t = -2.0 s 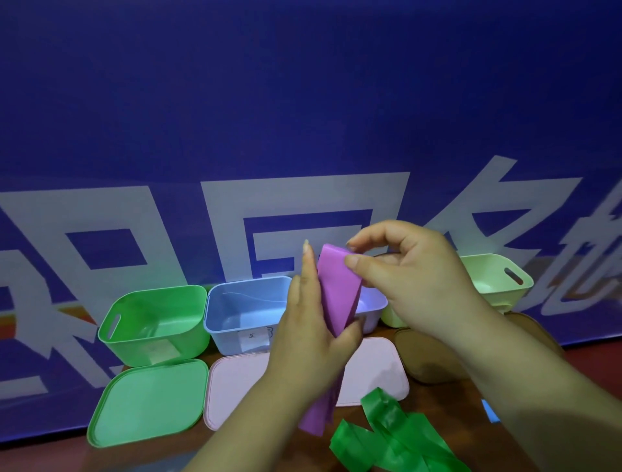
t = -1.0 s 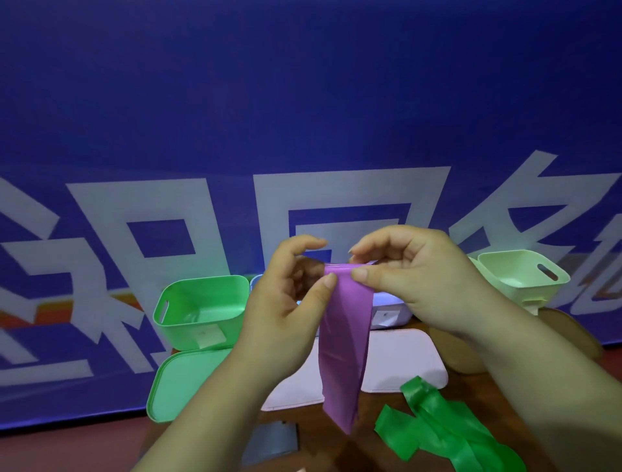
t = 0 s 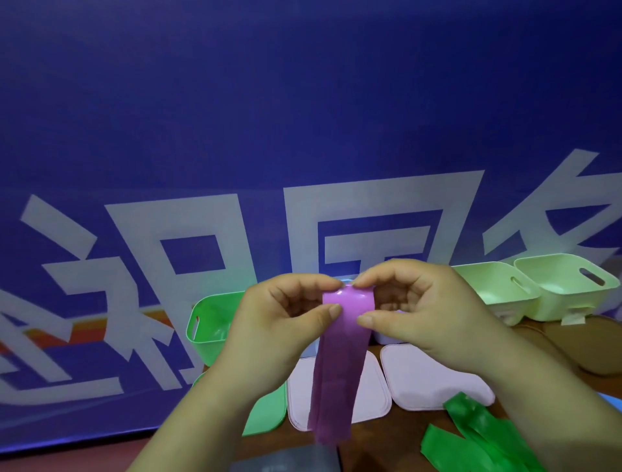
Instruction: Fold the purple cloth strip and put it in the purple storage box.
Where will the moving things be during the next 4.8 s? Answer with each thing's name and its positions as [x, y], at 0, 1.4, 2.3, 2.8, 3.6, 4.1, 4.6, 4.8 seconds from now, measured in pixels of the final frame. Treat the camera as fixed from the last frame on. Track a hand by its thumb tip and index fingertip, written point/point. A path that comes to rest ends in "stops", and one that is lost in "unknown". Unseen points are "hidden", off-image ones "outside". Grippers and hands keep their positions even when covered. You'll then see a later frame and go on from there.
purple cloth strip: [341, 358] [368, 368] [400, 363] [394, 370] [389, 371] [389, 379] [380, 373] [376, 377]
left hand: [336, 310]/[342, 289] [355, 328]/[359, 298] [383, 316]/[383, 295] [381, 324]/[384, 304] [377, 339]/[376, 313] [372, 331]/[367, 305] [371, 333]/[366, 310] [366, 339]/[359, 312]
right hand: [360, 322]/[356, 288] [375, 315]/[369, 297] [403, 325]/[399, 293] [401, 326]/[393, 307] [392, 318]/[391, 316] [388, 336]/[385, 307] [381, 330]/[381, 306] [376, 328]/[378, 310]

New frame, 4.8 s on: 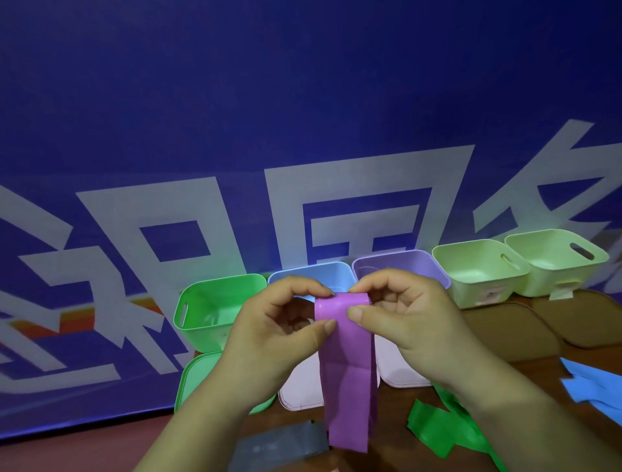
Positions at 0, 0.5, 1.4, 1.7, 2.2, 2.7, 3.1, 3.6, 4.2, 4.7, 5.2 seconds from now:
purple cloth strip: [347, 365] [332, 362] [337, 366] [341, 358] [346, 370] [349, 361] [355, 363] [356, 370] [354, 370] [352, 353] [355, 353]
left hand: [336, 327]/[331, 299] [326, 333]/[322, 307] [341, 328]/[327, 298] [333, 325]/[330, 294] [339, 334]/[338, 297] [341, 324]/[336, 292] [340, 318]/[340, 297] [350, 332]/[344, 290] [350, 336]/[342, 298] [346, 331]/[342, 291] [353, 339]/[346, 299]
right hand: [350, 315]/[351, 296] [338, 316]/[338, 303] [345, 332]/[341, 296] [345, 328]/[344, 293] [352, 322]/[348, 296] [355, 333]/[352, 293] [362, 329]/[359, 292] [369, 310]/[359, 293] [361, 335]/[357, 295] [363, 335]/[360, 300] [370, 318]/[358, 299]

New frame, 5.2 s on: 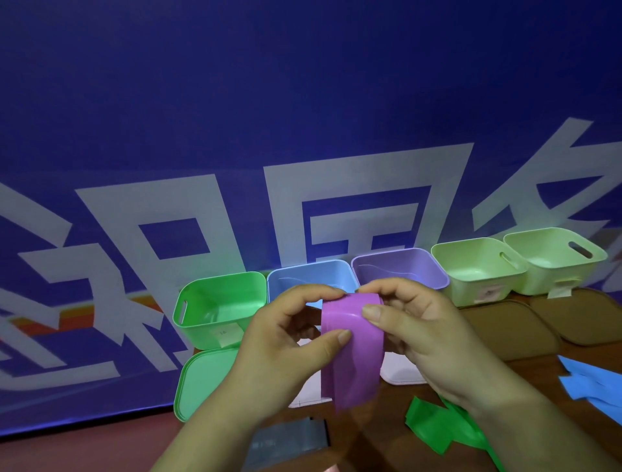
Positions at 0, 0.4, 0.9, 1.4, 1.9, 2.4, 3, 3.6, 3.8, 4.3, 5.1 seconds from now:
purple cloth strip: [353, 348] [352, 357] [358, 353] [365, 345] [363, 341] [359, 336] [367, 330] [367, 331] [364, 322] [377, 337] [394, 340]
left hand: [351, 335]/[344, 295] [342, 325]/[344, 296] [346, 316]/[348, 297] [364, 334]/[352, 282] [359, 337]/[352, 291] [355, 321]/[348, 290] [364, 331]/[356, 287] [363, 326]/[356, 290] [354, 317]/[355, 291] [367, 322]/[370, 283] [382, 336]/[384, 306]
right hand: [368, 313]/[356, 295] [363, 331]/[361, 286] [369, 335]/[364, 291] [377, 318]/[371, 286] [373, 308]/[369, 285] [373, 337]/[368, 287] [386, 317]/[375, 288] [379, 331]/[373, 289] [374, 336]/[374, 286] [385, 322]/[376, 302] [402, 335]/[395, 300]

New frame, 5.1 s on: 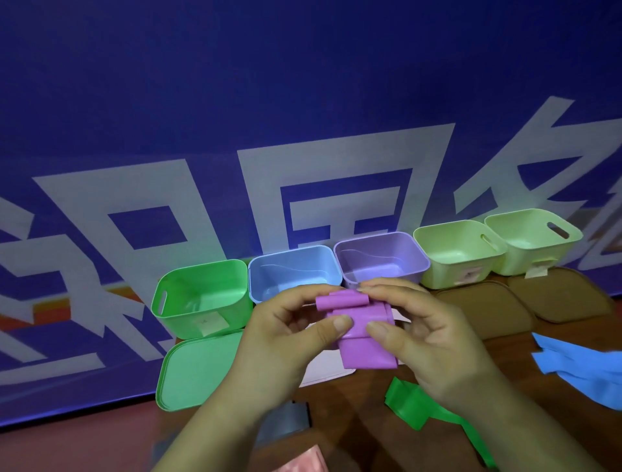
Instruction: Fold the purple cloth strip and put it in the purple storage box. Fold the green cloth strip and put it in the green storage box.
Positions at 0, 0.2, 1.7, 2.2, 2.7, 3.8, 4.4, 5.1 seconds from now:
purple cloth strip: [361, 329] [370, 324] hidden [381, 270] stops
green cloth strip: [420, 406] [420, 406] hidden hidden [408, 423] [405, 350] [383, 357] [403, 388]
left hand: [347, 326]/[349, 295] [355, 316]/[359, 292] [387, 282]/[388, 279] [404, 277]/[394, 263] [405, 407]/[390, 377] [401, 336]/[402, 328] [380, 346]/[390, 338] [408, 362]/[413, 358]
right hand: [367, 324]/[361, 289] [383, 334]/[376, 304] [419, 274]/[417, 261] [436, 300]/[431, 283] [443, 387]/[432, 366] [432, 331]/[438, 313] [411, 337]/[409, 328] [424, 368]/[423, 356]

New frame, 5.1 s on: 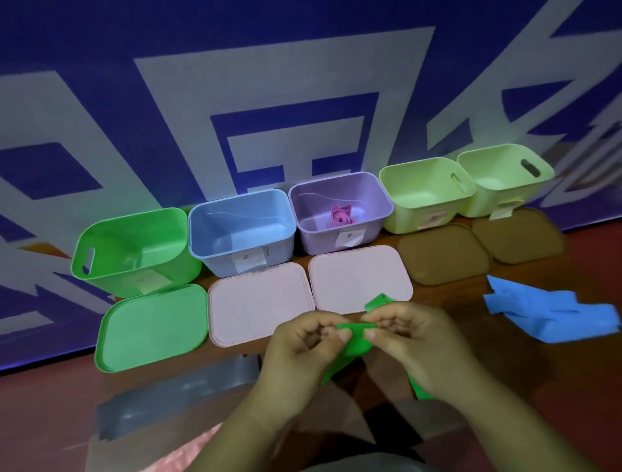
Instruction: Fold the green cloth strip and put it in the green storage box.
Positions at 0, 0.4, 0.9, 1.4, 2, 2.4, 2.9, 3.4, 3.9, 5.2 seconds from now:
green cloth strip: [350, 344] [379, 349] [405, 354] [425, 349] [406, 330] [372, 319] [319, 355] [307, 341] [319, 336] [383, 347]
green cloth strip: hidden [433, 354] [452, 358] [466, 356] [460, 306] [425, 322] [333, 311] [314, 333] [322, 332] [385, 350]
left hand: [348, 331]/[353, 328] [366, 340]/[376, 343] [396, 347]/[404, 350] [414, 344]/[422, 344] [400, 310]/[407, 309] [363, 310]/[365, 306] [319, 333]/[310, 317] [310, 322]/[294, 312] [321, 310]/[304, 293] [371, 324]/[375, 322]
right hand: [366, 335]/[364, 325] [432, 347]/[433, 337] [474, 378]/[472, 362] [483, 369]/[486, 356] [474, 308]/[477, 299] [417, 290]/[414, 286] [342, 312]/[347, 303] [318, 317]/[324, 303] [340, 315]/[337, 301] [421, 328]/[416, 317]

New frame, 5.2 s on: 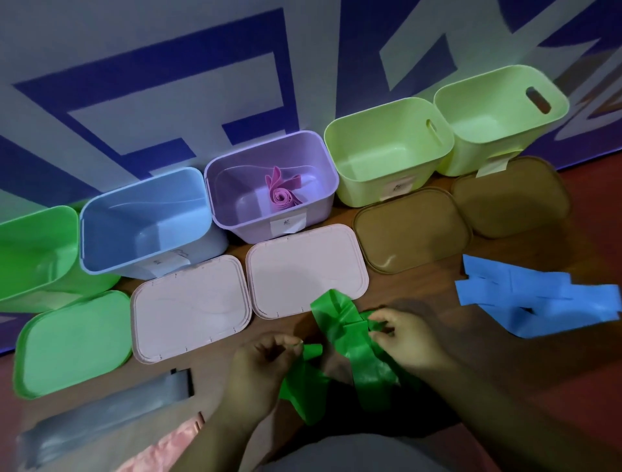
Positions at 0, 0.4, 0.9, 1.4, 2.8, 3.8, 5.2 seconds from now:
green cloth strip: [306, 382] [305, 385] [287, 421] outside [284, 458] [291, 371] outside
green cloth strip: [308, 386] [307, 389] [287, 423] outside [284, 461] [298, 372] outside
green cloth strip: [369, 360] [366, 363] [352, 385] outside [291, 451] [319, 367] outside
green cloth strip: [335, 311] [335, 311] [335, 311] [335, 311] [335, 311] [349, 333] outside
left hand: [296, 350]/[299, 349] [292, 352]/[295, 352] [279, 401]/[281, 405] outside [275, 426]/[281, 427] [278, 340]/[284, 341] outside
right hand: [370, 336]/[367, 319] [367, 332]/[366, 328] [337, 366]/[338, 363] outside [305, 429]/[295, 433] [358, 316]/[347, 306] [210, 396]/[190, 412]

